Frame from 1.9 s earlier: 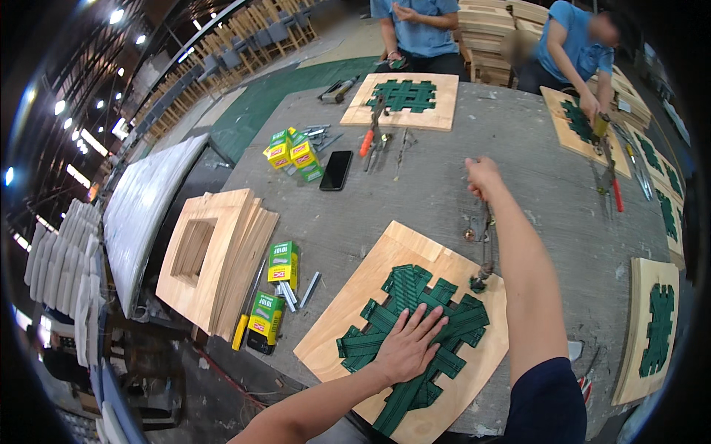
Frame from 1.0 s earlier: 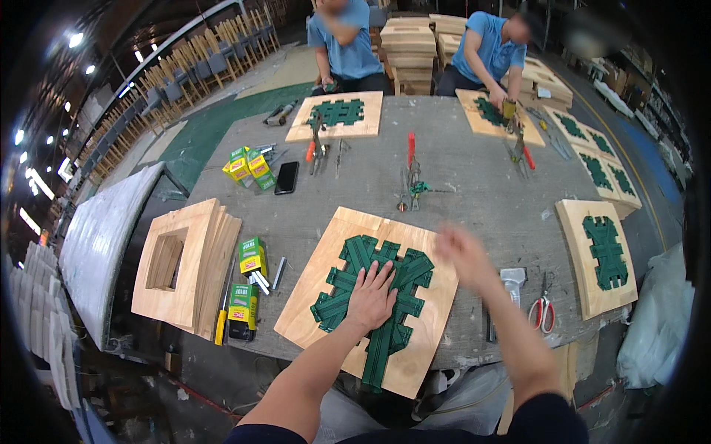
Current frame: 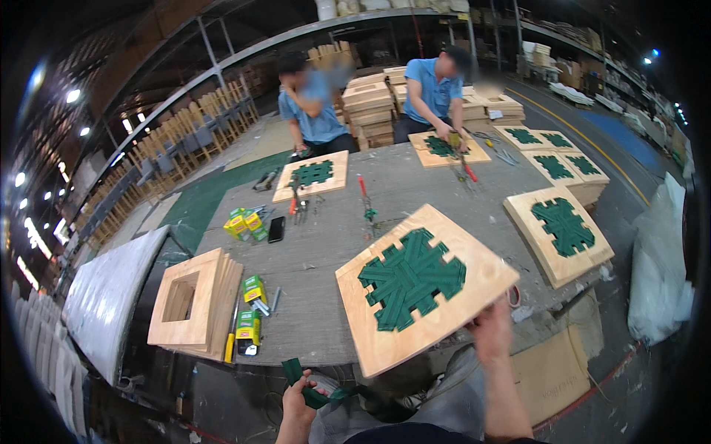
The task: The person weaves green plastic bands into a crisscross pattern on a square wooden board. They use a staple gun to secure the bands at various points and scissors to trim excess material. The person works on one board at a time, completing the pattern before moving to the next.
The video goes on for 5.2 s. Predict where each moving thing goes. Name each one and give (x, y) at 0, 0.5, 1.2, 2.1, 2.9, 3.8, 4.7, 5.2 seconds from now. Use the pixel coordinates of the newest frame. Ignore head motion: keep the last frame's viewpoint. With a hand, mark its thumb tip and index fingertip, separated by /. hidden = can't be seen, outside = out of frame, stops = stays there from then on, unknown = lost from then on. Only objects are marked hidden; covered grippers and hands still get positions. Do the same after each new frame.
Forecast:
wooden board with woven green bands: (418, 283) (451, 280) (573, 225) (563, 227) stops
bare wooden board with square opening: (183, 297) (183, 297) (183, 297) (183, 297) (186, 298) (162, 299) (293, 303) (302, 298)
long green band: (311, 393) (336, 387) (330, 377) (389, 364) (350, 353) (348, 342) (402, 353) (411, 362)
left hand: (305, 376)/(310, 371) (335, 376)/(344, 379) (339, 377)/(343, 371) (401, 366)/(404, 352) (225, 309)/(199, 297) (144, 351)/(150, 330) (273, 372)/(269, 337) (252, 362)/(268, 329)
right hand: (491, 299)/(482, 290) (505, 294)/(512, 284) (606, 248)/(603, 245) (460, 343)/(455, 325) (349, 338)/(351, 334) (344, 327)/(347, 327) (389, 353)/(388, 349) (400, 361)/(397, 354)

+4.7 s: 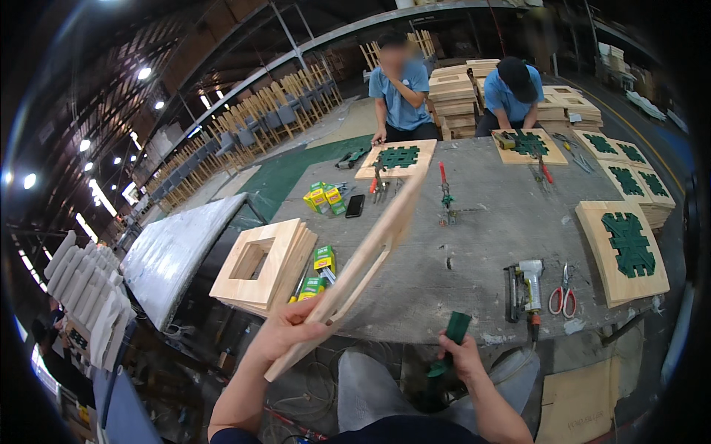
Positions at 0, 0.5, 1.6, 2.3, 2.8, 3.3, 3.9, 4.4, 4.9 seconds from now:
bare wooden board with square opening: (359, 272) (368, 268) (393, 313) (399, 239) (400, 225) (401, 220) (404, 264) (411, 332) (414, 333)
long green band: (451, 342) (457, 353) (482, 351) (484, 281) (491, 260) (501, 294) (504, 328) (506, 349) (505, 353)
left hand: (327, 330)/(330, 300) (310, 315)/(331, 291) (318, 320)/(325, 325) (300, 230)/(323, 228) (306, 205)/(317, 205) (309, 195)/(317, 198) (281, 265)/(314, 264) (339, 371)/(359, 373) (331, 359)/(361, 360)
right hand: (439, 339)/(439, 335) (447, 350)/(446, 343) (470, 356)/(463, 355) (489, 191)/(485, 176) (486, 184)/(484, 180) (521, 239)/(518, 242) (526, 291)/(509, 292) (497, 349)/(495, 348) (497, 354)/(494, 353)

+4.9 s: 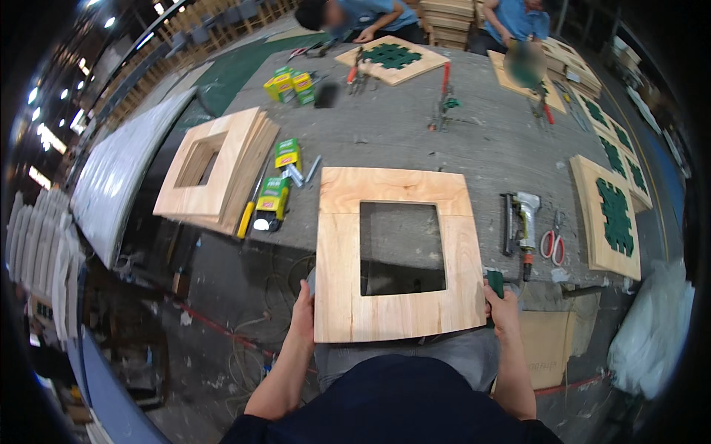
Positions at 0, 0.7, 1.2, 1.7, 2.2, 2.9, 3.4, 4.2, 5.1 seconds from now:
bare wooden board with square opening: (400, 251) (443, 202) (420, 221) (419, 225) (431, 217) (440, 214) stops
long green band: (494, 287) (499, 297) (505, 312) (484, 306) (497, 299) (451, 294) (337, 276) (321, 214) (372, 206)
left hand: (302, 279)/(335, 280) (456, 236)/(457, 215) (474, 261)/(457, 237) (345, 273)/(325, 249) (370, 285)/(345, 250) (439, 319)/(442, 291) (349, 282)/(334, 259) (337, 207)/(335, 219) (376, 206)/(377, 181)
right hand: (486, 287)/(482, 285) (497, 289)/(489, 288) (503, 304)/(497, 303) (476, 309)/(478, 306) (483, 303)/(491, 294) (446, 293)/(438, 287) (455, 302)/(444, 307) (466, 303)/(455, 307) (428, 63)/(436, 56)

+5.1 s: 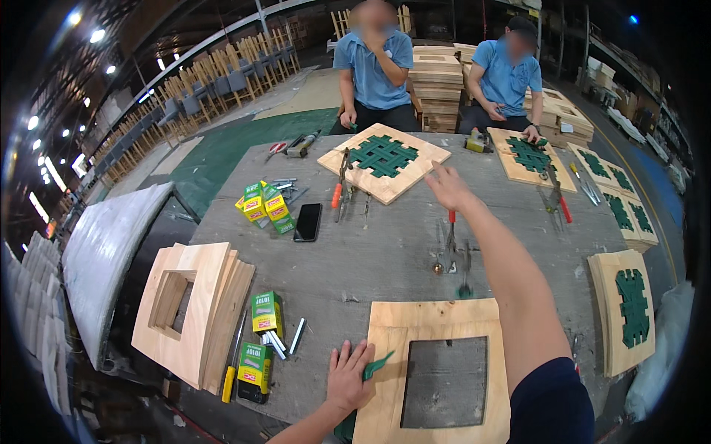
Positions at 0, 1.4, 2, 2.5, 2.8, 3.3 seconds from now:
bare wooden board with square opening: (444, 381) (451, 390) (460, 400) (460, 406) (449, 377) (450, 375)
long green band: (367, 375) (369, 376) (358, 437) outside outside outside
left hand: (371, 373)/(370, 346) (369, 384)/(366, 371) (362, 437)/(358, 432) outside outside outside
right hand: (426, 180)/(434, 165) outside/(434, 426) outside/(439, 430) outside (460, 443)/outside (471, 438)/outside

